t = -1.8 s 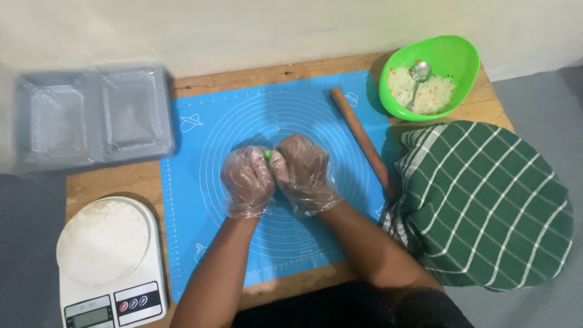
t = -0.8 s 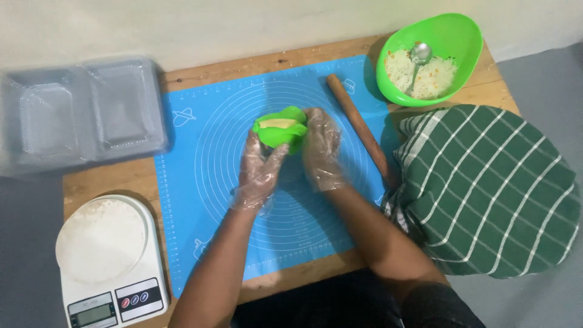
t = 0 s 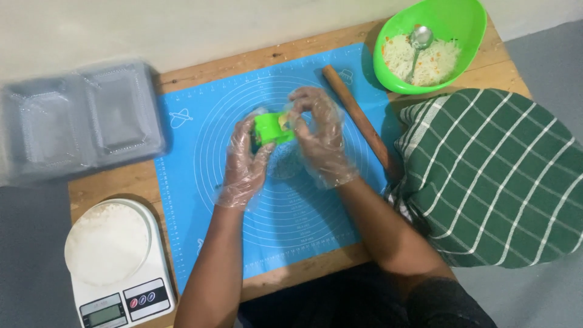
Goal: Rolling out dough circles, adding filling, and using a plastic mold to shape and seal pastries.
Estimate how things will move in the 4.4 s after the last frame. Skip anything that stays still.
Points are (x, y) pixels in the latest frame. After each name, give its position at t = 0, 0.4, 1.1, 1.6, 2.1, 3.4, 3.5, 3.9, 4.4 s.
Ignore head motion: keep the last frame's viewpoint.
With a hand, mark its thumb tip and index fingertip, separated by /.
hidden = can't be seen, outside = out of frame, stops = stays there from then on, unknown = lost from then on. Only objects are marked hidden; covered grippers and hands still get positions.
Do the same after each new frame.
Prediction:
green plastic pastry mold: (271, 129) (239, 116) (230, 112) (230, 113) (250, 129) (250, 123) (249, 120) (242, 127) (249, 132)
scrap of yellow dough: (284, 120) (285, 109) (267, 126) (278, 121) (303, 106) (286, 129) (285, 130) (285, 132) (286, 136)
left hand: (276, 143)/(260, 111) (239, 126)/(228, 103) (224, 123)/(226, 106) (222, 124)/(223, 107) (242, 124)/(237, 108) (256, 130)/(243, 107) (258, 132)/(235, 102) (272, 131)/(225, 104) (243, 141)/(222, 101)
right hand: (288, 109)/(293, 115) (307, 97)/(310, 101) (268, 130)/(265, 116) (277, 122)/(273, 111) (296, 108)/(287, 107) (257, 137)/(265, 121) (253, 139)/(268, 118) (265, 137)/(258, 126) (264, 131)/(264, 128)

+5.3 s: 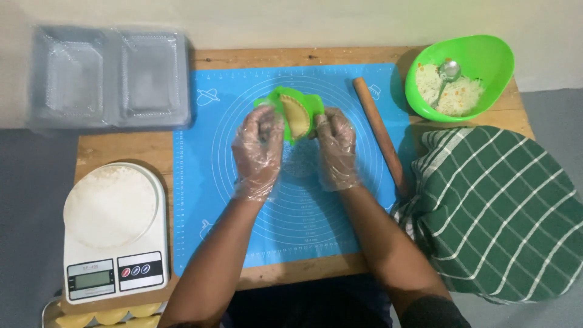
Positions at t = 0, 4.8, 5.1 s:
green plastic pastry mold: (290, 113) (284, 143) (300, 120)
half-moon filled pastry: (296, 117) outside hidden
left hand: (280, 120)/(272, 108) outside outside
right hand: (316, 113)/(312, 115) (304, 144)/(283, 123) (323, 125)/(309, 109)

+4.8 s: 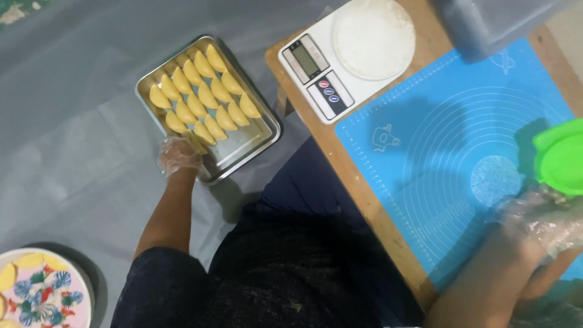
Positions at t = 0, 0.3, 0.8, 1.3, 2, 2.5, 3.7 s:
green plastic pastry mold: (563, 159) (578, 162) (543, 156) (545, 139) (534, 142) (572, 143) outside
left hand: (203, 165)/(177, 145) (185, 105)/(182, 95) (562, 158)/(575, 97) (533, 137)/(540, 112) (523, 130)/(563, 107) (525, 70)/(527, 74) (526, 204)/(557, 222)
right hand: outside outside (576, 183)/(568, 181) (573, 173)/(573, 162) (556, 168)/(548, 163) outside outside

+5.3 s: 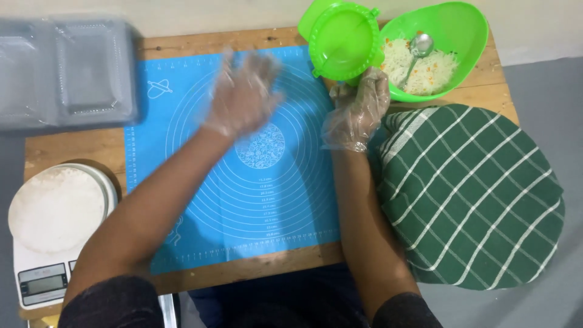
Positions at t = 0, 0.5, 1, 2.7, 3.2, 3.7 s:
green plastic pastry mold: (343, 40) (339, 52) (285, 67) (166, 164) stops
green checked cloth: (472, 196) (472, 196) (472, 196) (451, 198) (463, 206) (462, 215)
left hand: (283, 91)/(272, 68) (289, 191)/(299, 180) (271, 256)/(276, 208) (374, 212)/(371, 208) (392, 214)/(398, 184) (391, 235)/(405, 195)
right hand: (373, 71)/(364, 77) (370, 73)/(363, 78) (325, 77)/(325, 76) (336, 263)/(329, 254) unknown

